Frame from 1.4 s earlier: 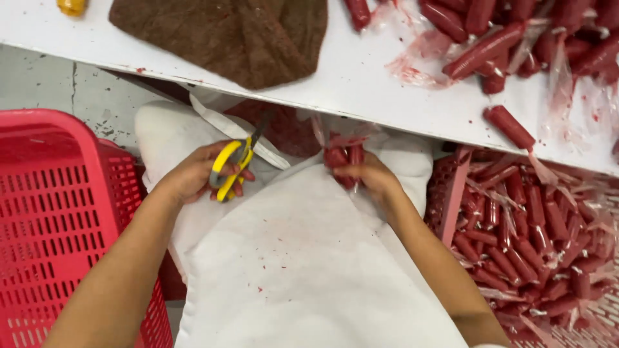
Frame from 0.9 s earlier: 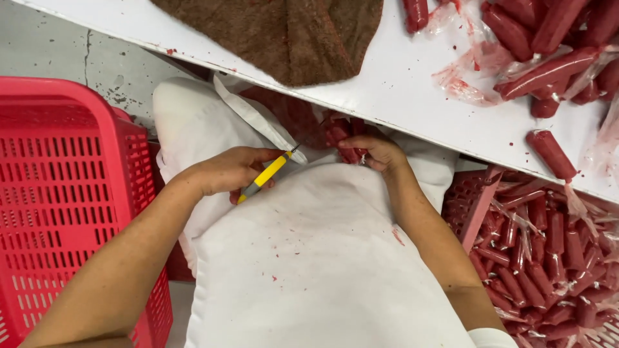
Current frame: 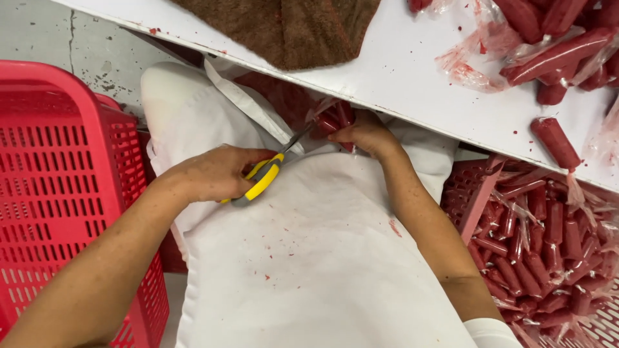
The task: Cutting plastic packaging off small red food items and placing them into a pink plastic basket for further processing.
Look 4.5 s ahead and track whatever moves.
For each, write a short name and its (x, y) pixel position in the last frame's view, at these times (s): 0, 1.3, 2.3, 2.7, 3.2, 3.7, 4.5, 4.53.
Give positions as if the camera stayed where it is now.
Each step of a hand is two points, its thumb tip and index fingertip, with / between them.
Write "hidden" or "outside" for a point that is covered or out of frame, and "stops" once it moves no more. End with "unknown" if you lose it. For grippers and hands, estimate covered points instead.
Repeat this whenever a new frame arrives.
yellow and grey scissors: (271, 168) (277, 156) (271, 158) (276, 162) (279, 162) (260, 169) (275, 163) (275, 164)
bunch of red sausages: (337, 122) (339, 120) (345, 126) (350, 126) (351, 130) stops
left hand: (253, 186)/(272, 158) (272, 178)/(285, 145) (268, 182)/(279, 154) (268, 184)/(282, 149) (266, 180)/(289, 147) (263, 174)/(273, 159) (268, 189)/(284, 155) (268, 189)/(286, 154)
right hand: (326, 141)/(335, 127) (347, 136)/(346, 119) (341, 137)/(343, 130) (343, 134)/(339, 131) (351, 133)/(337, 136) (342, 121)/(344, 110) (356, 142)/(352, 138) (357, 142)/(353, 138)

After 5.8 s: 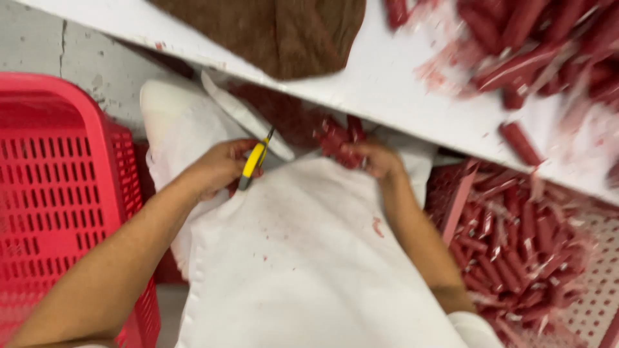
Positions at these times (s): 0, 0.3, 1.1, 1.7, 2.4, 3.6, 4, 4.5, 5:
yellow and grey scissors: (256, 158) (276, 148) (307, 179) (416, 220) outside outside stops
bunch of red sausages: (340, 141) (386, 160) hidden hidden hidden hidden hidden hidden hidden
red sausage in plastic casing: outside outside outside outside outside (338, 146) (354, 130) (356, 77) (332, 40)
left hand: (265, 173)/(267, 155) (281, 161)/(287, 138) (275, 204)/(313, 161) (380, 214)/(396, 175) (249, 17)/outside (340, 153)/(336, 151) (388, 139)/(392, 152) (346, 51)/(346, 64) (340, 88)/(331, 35)
right hand: (344, 151)/(341, 149) (396, 180)/(371, 126) (439, 258)/(421, 242) (488, 202)/(466, 190) (442, 21)/(421, 21) (404, 158)/(386, 159) (411, 117)/(410, 113) (369, 85)/(371, 80) (343, 57)/(331, 53)

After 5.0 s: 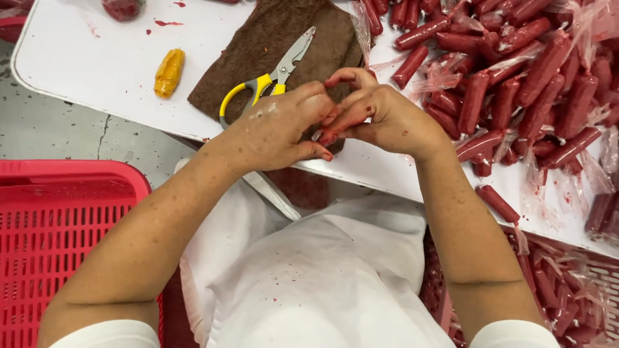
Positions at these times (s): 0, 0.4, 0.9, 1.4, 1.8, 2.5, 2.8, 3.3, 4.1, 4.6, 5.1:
yellow and grey scissors: (273, 82) (273, 82) (273, 82) (273, 82) (273, 82) (273, 82) (269, 87) (270, 85) (263, 189) (266, 232) (275, 228)
red sausage in plastic casing: (324, 126) (314, 136) (339, 122) (311, 144) (362, 125) hidden hidden hidden hidden hidden hidden
bunch of red sausages: hidden hidden hidden hidden hidden (512, 200) (495, 195) (498, 170) (354, 224) (341, 200) (337, 205)
left hand: (332, 158)/(323, 123) (322, 141)/(311, 134) (329, 127)/(328, 112) (316, 130)/(315, 136) (305, 109)/(322, 57) (221, 102)/(222, 73) (245, 113)/(250, 87) (249, 101)/(240, 83) (256, 226)/(273, 173) (267, 249)/(278, 234) (272, 241)/(282, 221)
right hand: (333, 137)/(324, 135) (316, 143)/(316, 130) (318, 124)/(343, 103) (306, 149)/(305, 139) (345, 128)/(355, 84) (500, 211)/(522, 182) (510, 202)/(497, 191) (475, 166)/(525, 165) (349, 226)/(347, 209) (336, 218)/(331, 199) (339, 227)/(330, 209)

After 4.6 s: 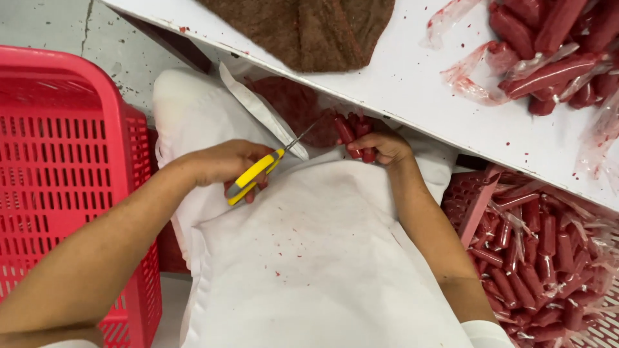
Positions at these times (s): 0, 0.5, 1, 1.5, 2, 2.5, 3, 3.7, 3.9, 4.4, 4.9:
yellow and grey scissors: (267, 164) (278, 160) (273, 163) (300, 157) (284, 159) (283, 160) (276, 163) (267, 160) (270, 158) (256, 156) (282, 147)
bunch of red sausages: (356, 135) (350, 141) (352, 139) (345, 138) (336, 131) (339, 130) (337, 131) (337, 130) (336, 131) (340, 127) outside
left hand: (267, 183)/(281, 167) (273, 175)/(287, 153) (255, 177)/(278, 155) (284, 178)/(302, 152) (286, 175)/(294, 161) (286, 178)/(292, 164) (273, 184)/(285, 163) (266, 178)/(275, 163) (270, 176)/(279, 160) (259, 172)/(266, 150) (287, 151)/(295, 132)
right hand: (348, 155)/(344, 134) (350, 166)/(342, 145) (344, 160)/(340, 142) (335, 159)/(334, 141) (339, 151)/(335, 131) (342, 149)/(338, 131) (339, 146)/(332, 131) (345, 141)/(340, 127) (343, 141)/(334, 125) (344, 146)/(343, 130) outside

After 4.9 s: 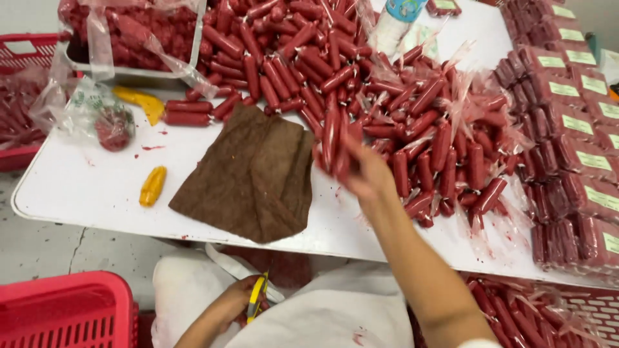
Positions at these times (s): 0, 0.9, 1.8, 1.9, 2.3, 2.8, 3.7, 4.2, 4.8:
yellow and grey scissors: (258, 295) (258, 292) (258, 293) (258, 293) (260, 294) (261, 292) (240, 289) (257, 309) (256, 315)
bunch of red sausages: hidden (421, 201) (535, 217) (521, 180) (536, 197) (480, 222) (320, 269) (311, 271) (307, 277)
left hand: (263, 297)/(268, 279) (264, 295)/(265, 286) (264, 294)/(265, 286) (264, 294)/(265, 288) (266, 292)/(267, 288) (267, 293)/(268, 290) (246, 309)/(245, 278) (257, 329)/(266, 307) (250, 338)/(261, 305)
right hand: (345, 138)/(339, 129) (399, 203)/(425, 207) (501, 215)/(514, 205) (482, 186)/(501, 175) (492, 194)/(516, 186) (447, 228)/(468, 213) (311, 287)/(315, 274) (307, 285)/(310, 269) (308, 295)/(305, 276)

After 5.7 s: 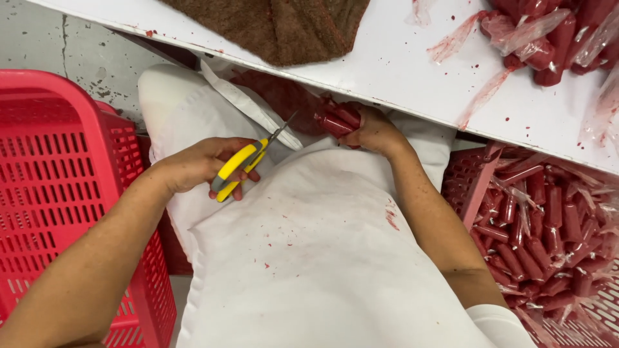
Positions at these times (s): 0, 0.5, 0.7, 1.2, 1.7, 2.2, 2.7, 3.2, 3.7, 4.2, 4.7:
yellow and grey scissors: (250, 158) (261, 157) (265, 155) (259, 138) (268, 142) (256, 133) (250, 120) (251, 120) (255, 118) stops
bunch of red sausages: (338, 118) (338, 119) (338, 120) (334, 132) hidden hidden hidden hidden hidden hidden hidden
bunch of red sausages: hidden hidden hidden hidden hidden hidden (578, 77) outside outside outside outside
left hand: (248, 178)/(265, 148) (255, 179)/(271, 147) (261, 176)/(275, 145) (255, 149)/(266, 120) (260, 147)/(282, 128) (252, 140)/(265, 116) (254, 126)/(256, 120) (255, 125)/(256, 121) (259, 123)/(259, 121) stops
right hand: (335, 148)/(336, 115) (343, 144)/(338, 114) (345, 145)/(336, 116) (336, 162)/(323, 119) unknown

